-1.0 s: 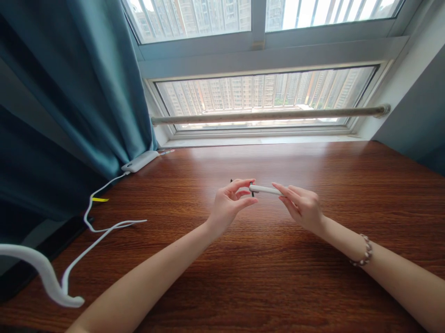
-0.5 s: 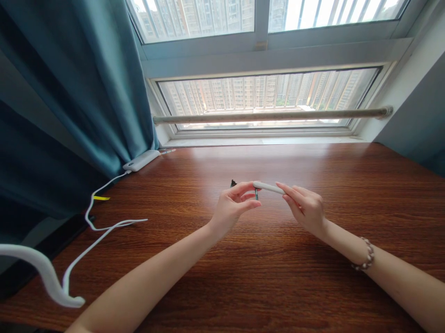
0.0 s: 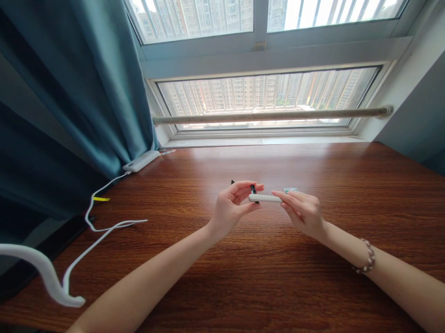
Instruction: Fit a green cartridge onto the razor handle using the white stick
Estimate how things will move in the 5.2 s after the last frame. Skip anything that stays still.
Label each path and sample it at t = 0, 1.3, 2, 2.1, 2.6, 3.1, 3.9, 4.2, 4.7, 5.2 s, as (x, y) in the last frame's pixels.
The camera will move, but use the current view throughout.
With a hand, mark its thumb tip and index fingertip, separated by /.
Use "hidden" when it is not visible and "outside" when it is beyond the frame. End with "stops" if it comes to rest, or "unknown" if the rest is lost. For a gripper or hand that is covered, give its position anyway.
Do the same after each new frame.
white toothbrush: (273, 199) (282, 188) (277, 193) (278, 188) (276, 196) (278, 190) (279, 187) (277, 194) (277, 193) (279, 191)
left hand: (261, 208)/(257, 185) (260, 202)/(259, 194) (257, 197)/(257, 188) (257, 199)/(256, 185) (260, 203)/(255, 179) (261, 205)/(256, 182) (256, 197)/(256, 190) (257, 197)/(258, 189) (258, 202)/(251, 178) (261, 208)/(257, 186)
right hand: (284, 205)/(274, 193) (287, 198)/(280, 187) (285, 199)/(277, 189) (286, 197)/(278, 187) (285, 203)/(277, 193) (285, 196)/(279, 186) stops

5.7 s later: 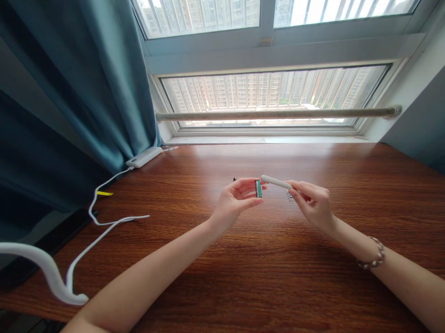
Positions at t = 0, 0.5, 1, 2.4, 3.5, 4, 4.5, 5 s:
white toothbrush: (285, 185) (283, 191) (283, 194) (281, 192) (282, 190) (283, 186) (279, 194) (279, 193)

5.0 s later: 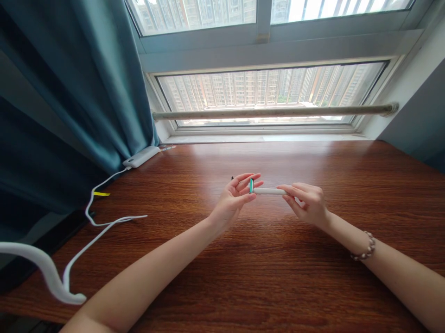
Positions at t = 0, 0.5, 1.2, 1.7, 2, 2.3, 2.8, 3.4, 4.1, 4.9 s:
white toothbrush: (277, 191) (280, 187) (288, 177) (278, 195) (279, 196) (286, 194) stops
green and black razor cartridge: (251, 186) (254, 189) (255, 192) (257, 195) (259, 198) (261, 200) (265, 205) (267, 205) (272, 211) (272, 217)
left hand: (257, 196)/(254, 177) (260, 201)/(254, 178) (263, 203)/(257, 185) (263, 203)/(260, 189) (266, 208)/(260, 188) (267, 209)/(261, 189) (269, 216)/(266, 191) (272, 209)/(277, 206) (275, 227)/(278, 202) (272, 210)/(281, 218)
right hand: (285, 198)/(278, 189) (285, 195)/(280, 187) (289, 183)/(284, 183) (282, 200)/(278, 192) (281, 202)/(281, 199) (286, 198)/(285, 192) (268, 207)/(262, 210) (275, 210)/(265, 199) (274, 224)/(271, 197) (276, 226)/(270, 199)

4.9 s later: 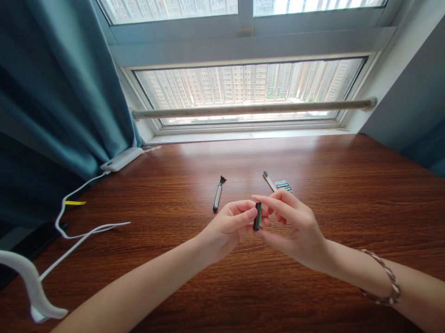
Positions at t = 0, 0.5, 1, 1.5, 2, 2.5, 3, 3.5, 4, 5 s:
green and black razor cartridge: (257, 216) (256, 224) (257, 213) (259, 207) (259, 202) (256, 203) (255, 203) (264, 190) (259, 198) (259, 201)
grey and black razor handle: (218, 194) (218, 194) (218, 194) (218, 194) (221, 188) (238, 218) (238, 218) (247, 216) (244, 219) (246, 220)
left hand: (258, 210)/(267, 217) (271, 252)/(271, 213) (288, 310)/(280, 232) (270, 244)/(264, 201) (225, 191)/(217, 190) (255, 202)/(251, 216) (255, 203)/(260, 213) (253, 201)/(259, 205) (256, 207)/(255, 216) (249, 197)/(260, 208)
right hand: (262, 226)/(255, 198) (265, 226)/(259, 209) (265, 219)/(258, 198) (267, 212)/(258, 194) (260, 211)/(261, 194) (256, 214)/(257, 195) (258, 214)/(257, 195) (264, 202)/(263, 187) (262, 211)/(257, 192) (260, 211)/(258, 195)

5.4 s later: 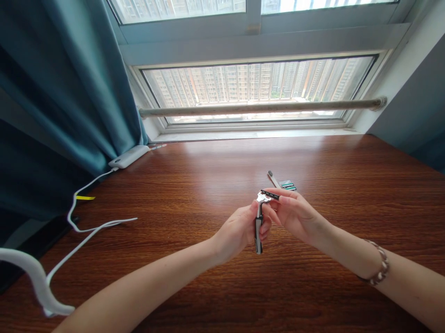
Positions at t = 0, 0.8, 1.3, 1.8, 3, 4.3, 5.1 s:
green and black razor cartridge: (270, 194) (273, 196) (271, 198) (273, 200) (274, 205) (270, 201) (245, 179)
grey and black razor handle: (259, 224) (261, 226) (261, 226) (260, 228) (256, 236) (257, 230) (241, 205)
left hand: (256, 200)/(278, 225) (261, 206)/(278, 234) (262, 209)/(276, 233) (264, 209)/(275, 236) (267, 214)/(274, 244) (271, 217)/(270, 233) (245, 188)/(248, 194)
right hand: (278, 199)/(265, 192) (282, 204)/(265, 191) (281, 208)/(263, 192) (281, 209)/(266, 195) (285, 214)/(267, 198) (280, 211)/(265, 193) (293, 196)/(282, 170)

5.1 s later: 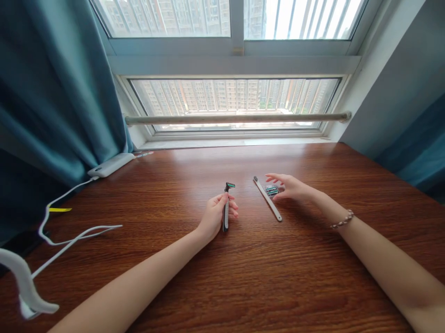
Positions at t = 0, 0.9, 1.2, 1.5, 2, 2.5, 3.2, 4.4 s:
white toothbrush: (268, 199) (268, 199) (268, 199) (268, 199) (269, 201) (321, 192) (334, 188) (334, 188)
green and black razor cartridge: (230, 185) (231, 186) (231, 186) (230, 187) (234, 190) (235, 191) (232, 191) (309, 177)
grey and black razor handle: (226, 209) (226, 208) (226, 209) (225, 210) (229, 215) (229, 216) (236, 219) (318, 192)
clear pack of spare razor cartridges: (273, 191) (317, 182) (335, 183) stops
left hand: (230, 194)/(233, 199) (229, 194)/(233, 198) (229, 194)/(233, 198) (228, 195)/(231, 199) (230, 200)/(234, 203) (232, 200)/(236, 204) (234, 201)/(238, 204) (248, 214)/(254, 220)
right hand: (275, 199)/(266, 176) (320, 187)/(313, 167) (338, 189)/(330, 169) (331, 187)/(324, 169) (275, 208)/(275, 212) (322, 198)/(320, 199) (307, 204)/(306, 201) (320, 193)/(319, 196)

